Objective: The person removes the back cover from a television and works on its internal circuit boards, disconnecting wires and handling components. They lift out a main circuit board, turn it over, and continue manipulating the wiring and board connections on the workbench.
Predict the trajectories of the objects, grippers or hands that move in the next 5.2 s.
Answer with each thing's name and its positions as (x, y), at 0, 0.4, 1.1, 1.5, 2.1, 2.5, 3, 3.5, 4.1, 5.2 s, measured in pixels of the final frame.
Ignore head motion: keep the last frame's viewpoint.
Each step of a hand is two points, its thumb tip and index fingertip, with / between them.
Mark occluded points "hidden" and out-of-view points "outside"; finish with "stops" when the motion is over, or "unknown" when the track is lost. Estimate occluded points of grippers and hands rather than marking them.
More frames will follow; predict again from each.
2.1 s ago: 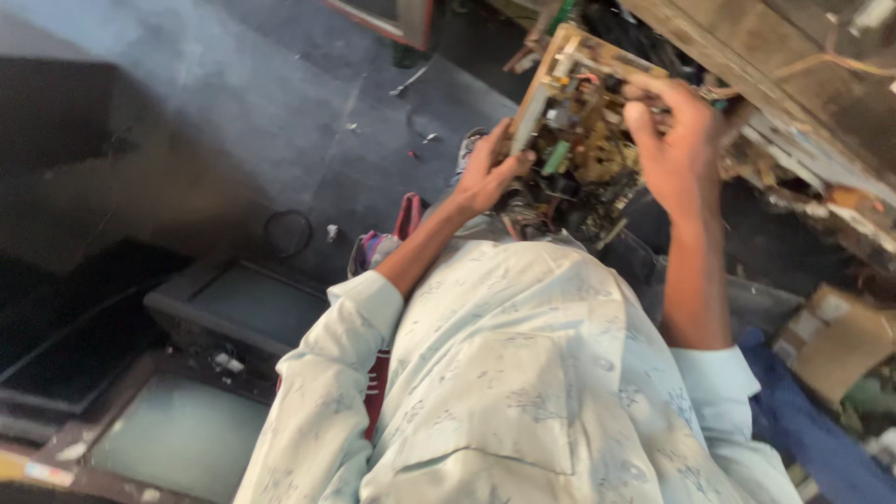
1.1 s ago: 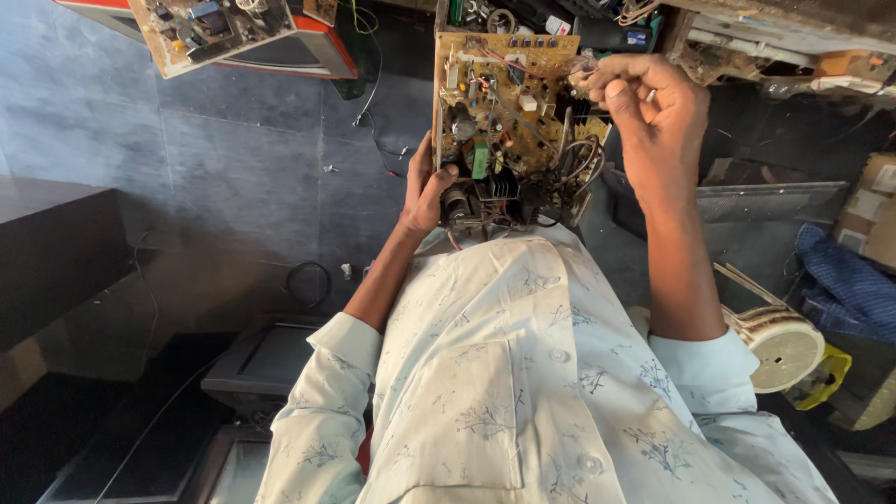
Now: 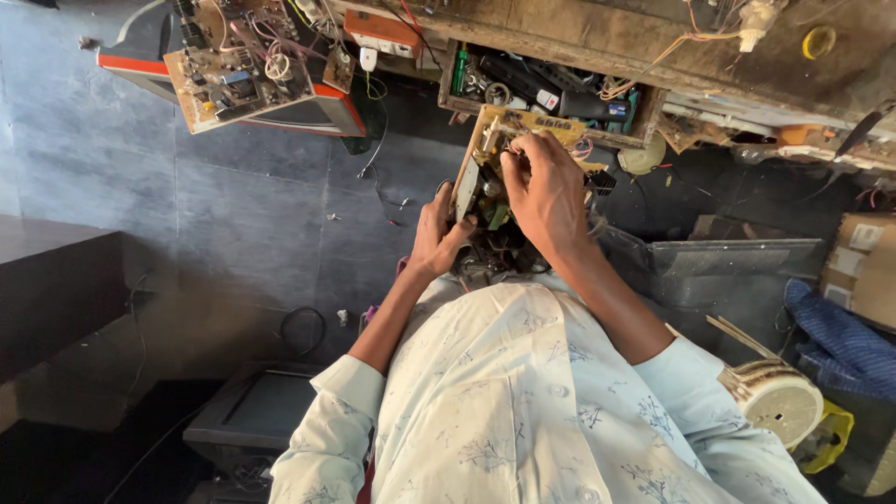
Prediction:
yellow circuit board: (507, 189) (506, 188) (511, 183) (510, 182) (496, 190) (493, 190) (496, 191) (489, 188) (459, 164) (448, 161)
bundled power cord: hidden hidden (557, 236) (552, 238) (574, 228) (573, 201) hidden hidden (635, 243) (584, 356)
left hand: (469, 224)/(444, 184) (473, 222)/(449, 184) (442, 231)/(448, 186) (439, 231)/(446, 188) (457, 225)/(455, 191) (463, 223)/(455, 191) (467, 223)/(459, 188) (446, 222)/(448, 194) (399, 197)/(404, 170) (378, 173)/(391, 159)
right hand: (508, 154)/(518, 152) (513, 149)/(519, 137) (480, 215)/(470, 174) (476, 217)/(465, 178) (500, 169)/(497, 139) (500, 158)/(506, 149) (507, 158)/(511, 152) (527, 153)/(532, 156) (762, 206)/(750, 214) (573, 343)/(574, 337)

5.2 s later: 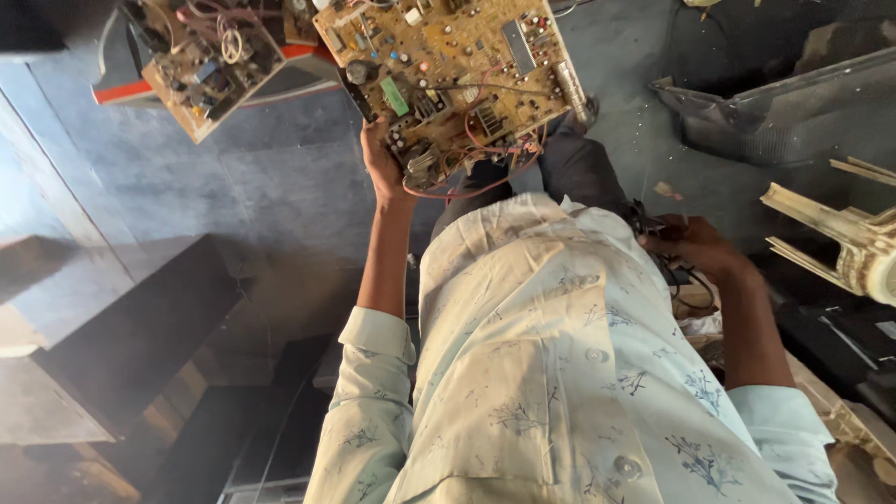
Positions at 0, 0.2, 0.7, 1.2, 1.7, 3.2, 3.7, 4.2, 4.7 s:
yellow circuit board: (451, 77) (465, 70) (577, 87) outside outside outside outside outside outside
bundled power cord: (665, 252) (648, 230) (680, 211) (773, 287) (838, 337) outside outside outside outside
left hand: (378, 119)/(388, 98) (387, 116)/(397, 92) (444, 109)/(445, 75) (732, 117)/(747, 80) (881, 58)/(892, 45) outside outside outside outside
right hand: (649, 241)/(651, 233) (641, 246)/(641, 232) (662, 216)/(661, 203) (771, 269)/(771, 268) (849, 320)/(845, 314) outside outside outside outside

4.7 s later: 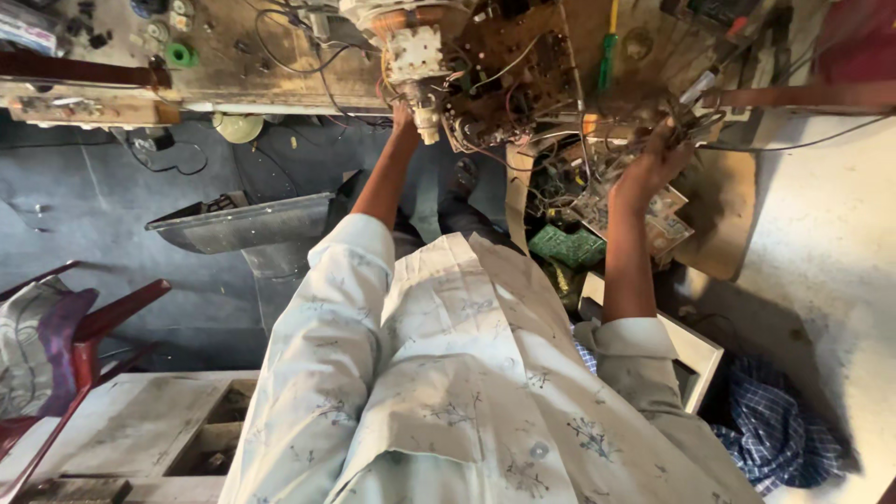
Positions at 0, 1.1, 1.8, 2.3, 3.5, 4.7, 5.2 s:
yellow circuit board: (511, 67) (454, 98) hidden hidden hidden hidden hidden
bundled power cord: (658, 129) (438, 208) (196, 359) (125, 462) outside hidden hidden
left hand: (400, 50)/(427, 31) (348, 193)/(350, 188) (193, 358)/(184, 329) (146, 440)/(141, 434) outside outside outside
right hand: (675, 109)/(681, 105) (425, 241)/(414, 195) (199, 365)/(186, 345) (77, 279)/(79, 277) outside outside outside

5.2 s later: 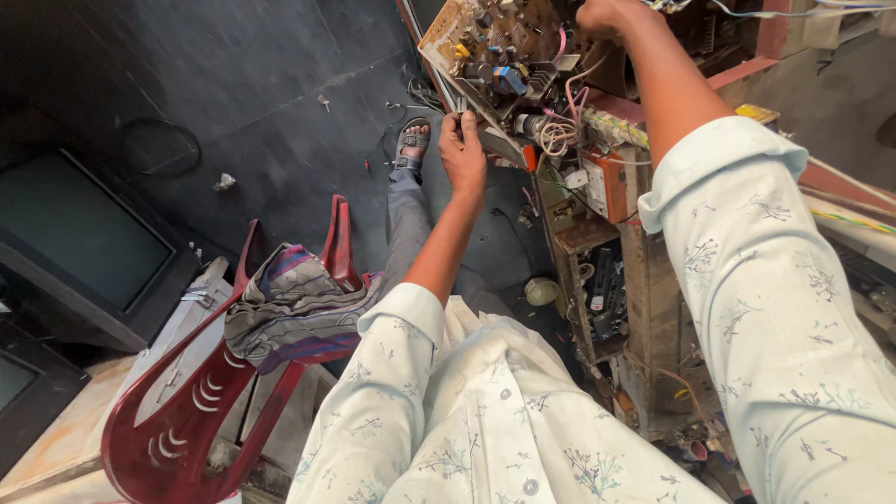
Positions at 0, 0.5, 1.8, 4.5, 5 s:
dusty brown circuit board with pink wires: (511, 59) hidden (631, 355) (729, 442) (695, 418)
left hand: (466, 95)/(473, 104) (360, 121)/(370, 121) (595, 265)/(597, 261) (660, 286)/(655, 275) (583, 267)/(573, 250)

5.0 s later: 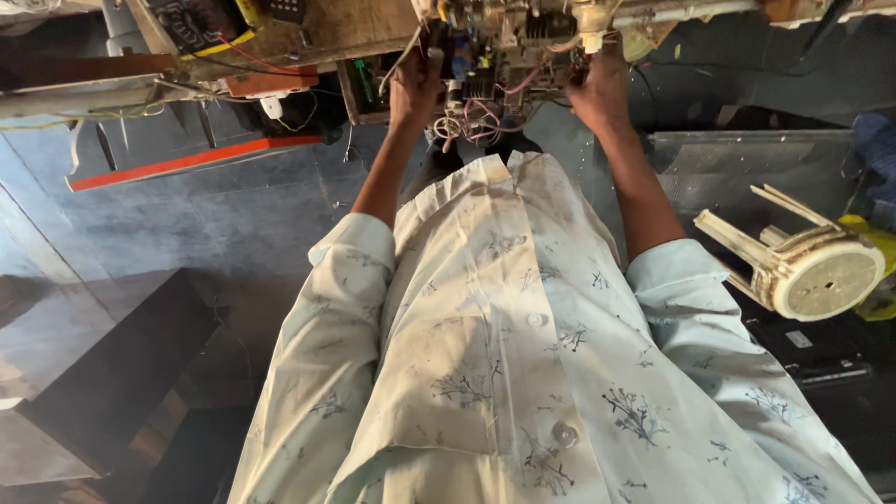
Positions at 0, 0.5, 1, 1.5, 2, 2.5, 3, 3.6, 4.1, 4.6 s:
dusty brown circuit board with pink wires: (507, 56) (494, 75) (506, 63) (468, 93) stops
black anode suction cap with lead: hidden hidden hidden hidden hidden (570, 46) (571, 70) outside outside outside
orange yoke wires with connector: hidden hidden (623, 43) (649, 80) (660, 34) hidden hidden hidden hidden hidden
small CRT neck socket board: hidden (455, 173) (472, 141) (472, 141) (472, 141) (472, 141) (472, 141) hidden hidden hidden
left hand: (438, 54)/(428, 55) (441, 22)/(426, 40) outside/(428, 1) (438, 10)/(426, 17) (485, 95)/(455, 53) (448, 69)/(434, 63) (437, 58)/(432, 35) outside outside outside
right hand: (562, 67)/(575, 34) (591, 51)/outside (635, 23)/(632, 18) (658, 107)/(655, 94) (679, 58)/(675, 55) (551, 87)/(562, 27) (562, 89)/(580, 65) outside outside outside

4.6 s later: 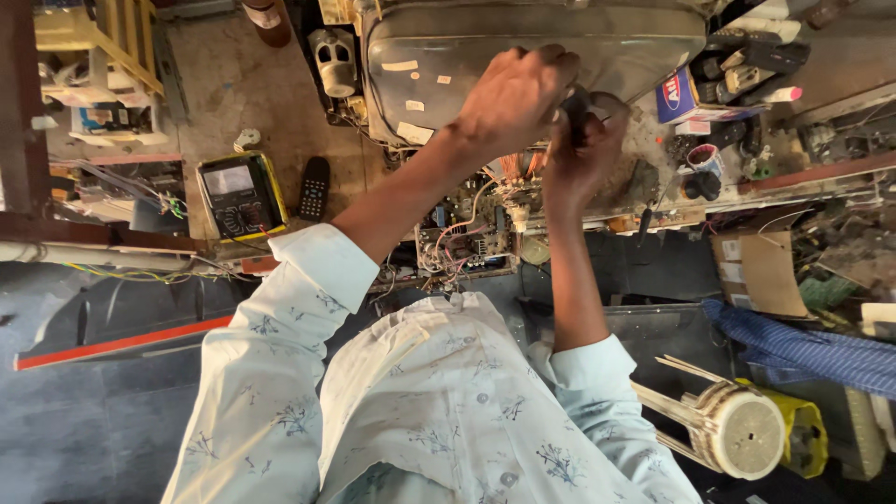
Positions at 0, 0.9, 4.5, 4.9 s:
black anode suction cap with lead: (581, 109) (598, 67) hidden hidden
left hand: (556, 115)/(570, 72) outside unknown
right hand: (560, 114)/(583, 101) (608, 86)/(611, 93) (607, 127)/(626, 111) (504, 305)/(501, 295)

